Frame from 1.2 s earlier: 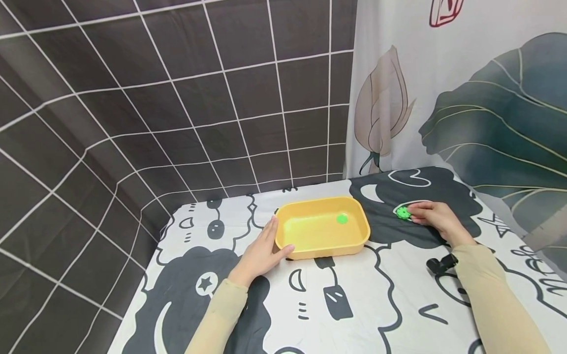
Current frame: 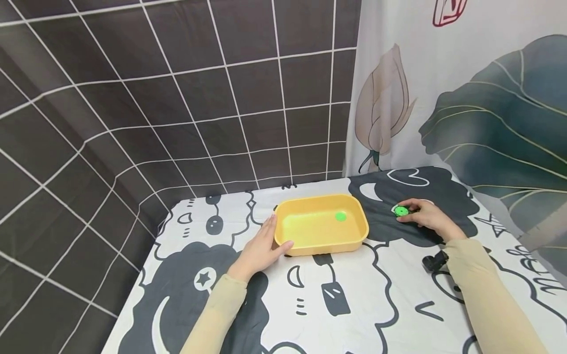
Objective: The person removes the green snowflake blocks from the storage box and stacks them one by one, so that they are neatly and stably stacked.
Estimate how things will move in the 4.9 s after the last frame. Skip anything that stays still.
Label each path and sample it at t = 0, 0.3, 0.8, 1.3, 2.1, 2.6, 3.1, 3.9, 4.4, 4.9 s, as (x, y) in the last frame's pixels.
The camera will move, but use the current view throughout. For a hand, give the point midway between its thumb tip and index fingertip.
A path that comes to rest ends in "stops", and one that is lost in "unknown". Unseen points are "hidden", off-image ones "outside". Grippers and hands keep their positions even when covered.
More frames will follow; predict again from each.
right hand: (403, 213) (403, 213) (405, 210) (412, 202) (377, 183) (351, 184) (337, 195) (335, 210) (339, 216) (344, 219)

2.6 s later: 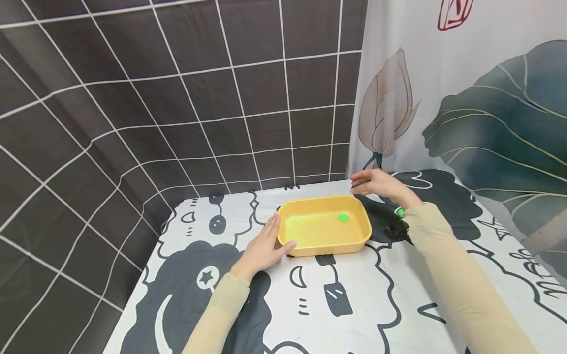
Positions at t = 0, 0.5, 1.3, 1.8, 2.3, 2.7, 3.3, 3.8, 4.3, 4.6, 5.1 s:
green snowflake block: (343, 217) (343, 217) (343, 217) (344, 219) (342, 219) (343, 221) (342, 223) (337, 225) (327, 224) (321, 220) (331, 204)
right hand: (355, 186) (340, 196) (338, 211) (342, 217) (347, 220) (350, 222) (349, 225) (343, 227) (332, 223) (326, 218) (337, 201)

